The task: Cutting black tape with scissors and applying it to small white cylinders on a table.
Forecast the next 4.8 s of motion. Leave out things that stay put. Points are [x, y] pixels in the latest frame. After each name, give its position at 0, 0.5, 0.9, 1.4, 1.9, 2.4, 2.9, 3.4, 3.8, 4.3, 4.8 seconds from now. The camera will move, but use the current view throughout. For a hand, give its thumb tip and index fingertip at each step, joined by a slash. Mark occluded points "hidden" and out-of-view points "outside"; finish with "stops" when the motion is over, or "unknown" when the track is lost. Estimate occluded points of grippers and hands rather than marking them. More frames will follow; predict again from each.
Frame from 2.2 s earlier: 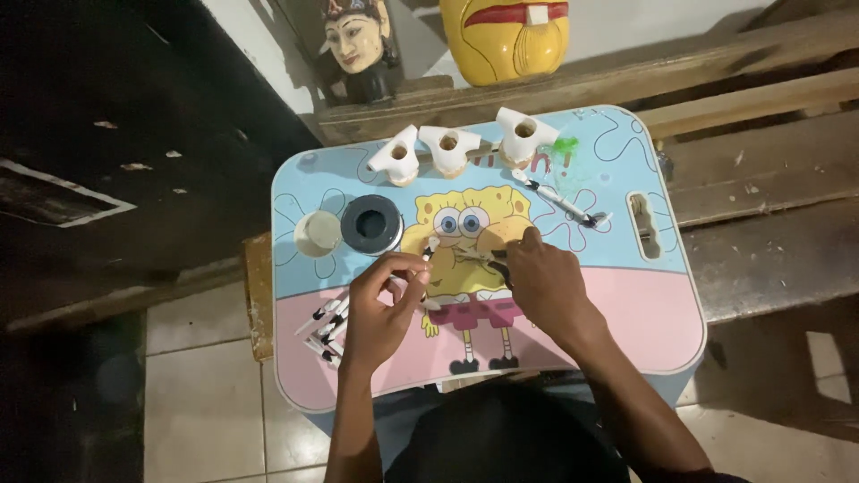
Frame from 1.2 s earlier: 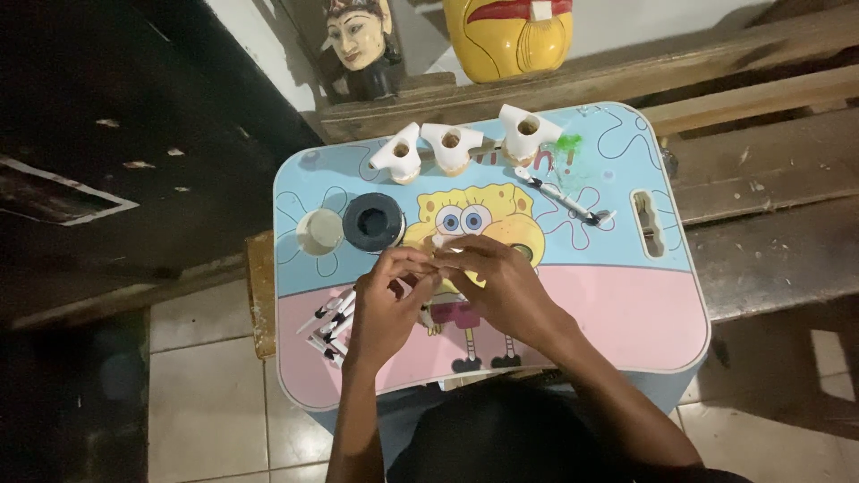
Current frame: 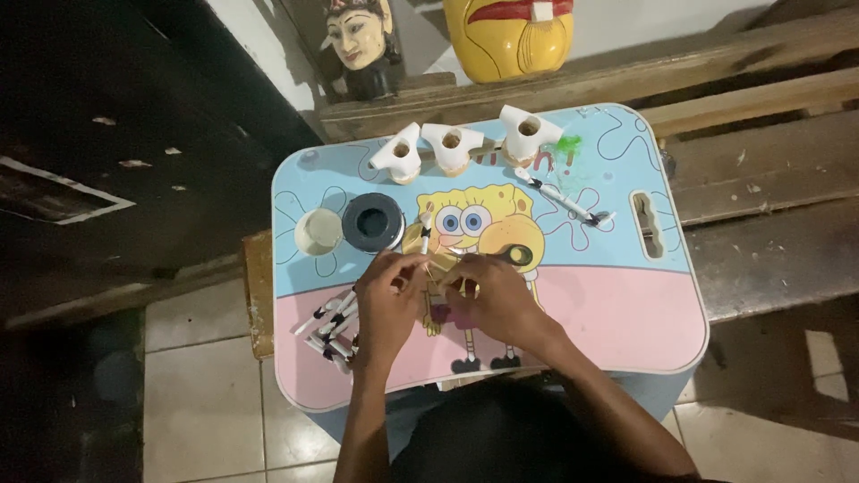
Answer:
left hand: [419, 266]/[427, 260] [412, 271]/[417, 262] [425, 278]/[420, 279] [426, 283]/[426, 283] [431, 283]/[434, 281] [428, 279]/[435, 272] [428, 276]/[430, 270] stops
right hand: [445, 287]/[448, 287] [437, 303]/[437, 296] [450, 303]/[440, 293] [447, 309]/[437, 307] [462, 279]/[455, 273] [450, 268]/[441, 259] [446, 271]/[436, 263] [447, 274]/[440, 262] [451, 271]/[445, 268] stops

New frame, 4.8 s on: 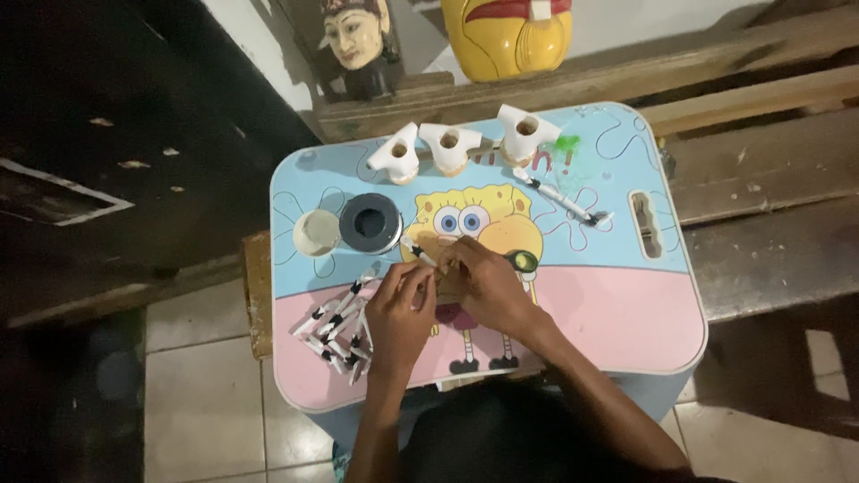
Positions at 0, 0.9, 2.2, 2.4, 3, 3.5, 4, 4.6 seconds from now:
left hand: [429, 272]/[433, 272] [422, 285]/[419, 283] [415, 286]/[414, 284] [416, 287]/[414, 289] [423, 294]/[422, 295] [426, 299]/[423, 301] [426, 293]/[422, 296] [415, 291]/[412, 289]
right hand: [454, 271]/[445, 262] [442, 278]/[432, 267] [439, 284]/[442, 274] [455, 286]/[444, 270] [462, 278]/[442, 268] [455, 268]/[442, 266] [450, 270]/[442, 269] [443, 295]/[428, 261]

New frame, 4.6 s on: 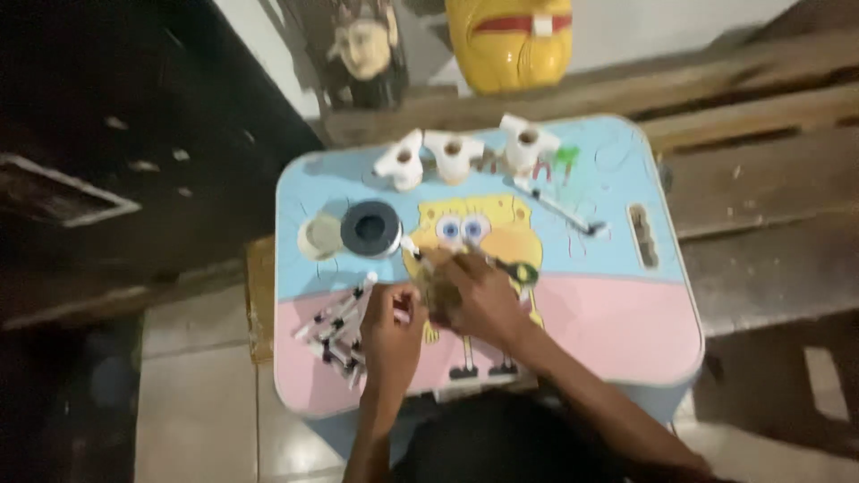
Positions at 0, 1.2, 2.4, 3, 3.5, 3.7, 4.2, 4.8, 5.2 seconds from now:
black-handled scissors: [499, 264] [499, 264] [499, 264] [499, 264] [498, 258] [504, 250] [521, 241] [482, 311] [479, 316]
jointed white puppet arm with black bands: [428, 266] [447, 263] [454, 288] [453, 285] [454, 285] [446, 284] [453, 282] [453, 290] [450, 292]
left hand: [415, 297]/[412, 295] [420, 290]/[415, 267] [455, 287]/[452, 274] [455, 283]/[451, 274] [456, 282]/[453, 274] [441, 278]/[439, 272] [452, 278]/[453, 271] [454, 284]/[452, 279] [441, 276]/[446, 284]
right hand: [443, 301]/[429, 268] [452, 268]/[451, 261] [467, 275]/[459, 274] [511, 266]/[517, 246] [526, 295]/[521, 266] [525, 290]/[529, 260] [546, 281]/[535, 253] [497, 351]/[491, 338] [488, 357]/[477, 342]

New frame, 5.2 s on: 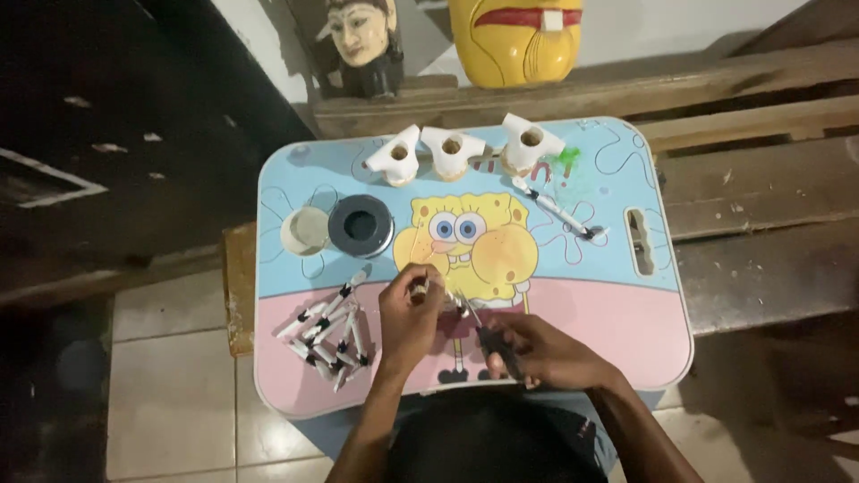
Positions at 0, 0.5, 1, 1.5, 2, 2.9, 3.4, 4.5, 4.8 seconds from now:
black-handled scissors: [486, 334] [480, 316] [491, 310] [498, 309] [497, 281] [499, 256] [499, 267] [506, 281] [506, 281]
jointed white puppet arm with black bands: [446, 294] [446, 282] [468, 276] [473, 279] [465, 271] [467, 258] [469, 266] [542, 240] [552, 259]
left hand: [436, 277]/[441, 285] [448, 285]/[451, 284] [450, 274]/[455, 271] [453, 269]/[458, 270] [445, 266]/[452, 264] [451, 260]/[449, 253] [453, 264]/[449, 253] [465, 256]/[459, 239] [471, 256]/[467, 239]
right hand: [484, 364]/[472, 346] [485, 352]/[475, 330] [482, 334]/[482, 327] [483, 326]/[481, 325] [488, 308]/[484, 303] [504, 278]/[505, 268] [509, 291]/[506, 288] [557, 249]/[540, 237] [562, 264]/[541, 257]

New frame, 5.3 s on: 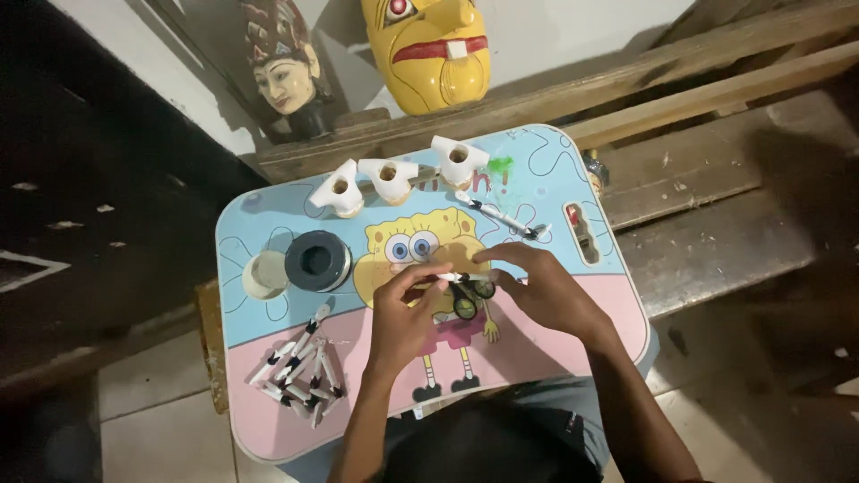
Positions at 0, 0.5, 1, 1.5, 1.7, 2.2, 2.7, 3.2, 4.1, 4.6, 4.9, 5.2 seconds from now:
jointed white puppet arm with black bands: [479, 276] [484, 244] [471, 252] [471, 252] [471, 252] [471, 252] [471, 252] [471, 252] [488, 236] stops
white puppet torso: [458, 161] [458, 161] [458, 161] [458, 161] [465, 157] [393, 328] stops
left hand: [445, 283]/[449, 267] [398, 287]/[400, 270] [386, 298]/[385, 286] [399, 299]/[399, 290] [381, 301]/[380, 290] [326, 291]/[332, 279] [321, 293]/[320, 282] [326, 288]/[326, 278] [324, 292]/[325, 284] [299, 299]/[300, 290] [324, 293]/[327, 284] [318, 287]/[321, 275]
right hand: [497, 275]/[471, 258] [482, 249]/[476, 234] [447, 278]/[446, 266] [455, 193]/[490, 135] [453, 178]/[475, 143] [398, 355]/[394, 305] [459, 280]/[448, 262] [484, 285]/[477, 276] [524, 252]/[512, 244] [475, 254]/[472, 248] [441, 263]/[437, 253] [367, 263]/[364, 256]

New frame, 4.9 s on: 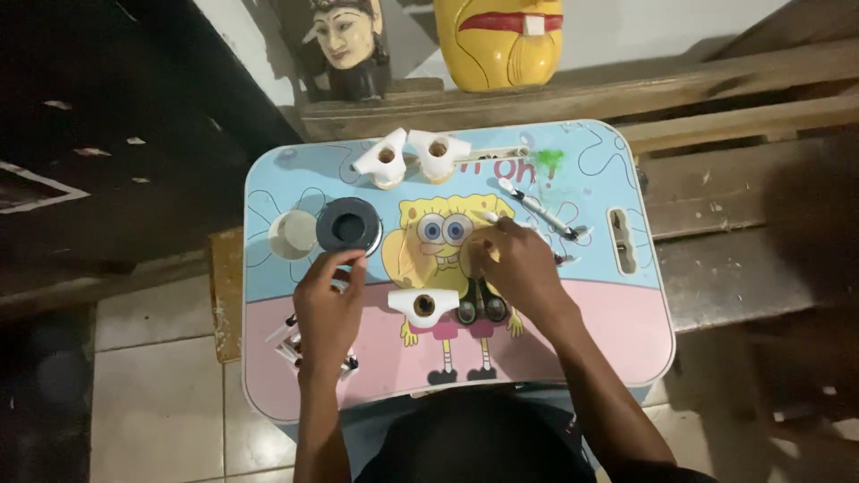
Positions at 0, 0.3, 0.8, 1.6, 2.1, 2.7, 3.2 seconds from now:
black spool: [349, 228] [349, 228] [349, 228] [349, 228] [349, 228] [349, 228] [385, 230]
left hand: [359, 264]/[363, 254] [355, 256]/[359, 244] [363, 248]/[368, 234] [350, 263]/[348, 256] [338, 272]/[335, 263] [330, 269]/[329, 259] [376, 256]/[379, 252]
right hand: [477, 249]/[474, 238] [400, 238]/[398, 230] [398, 228]/[396, 224] [423, 243]/[423, 235] [405, 263]/[410, 260] [396, 272]/[388, 261] [420, 252]/[418, 236]

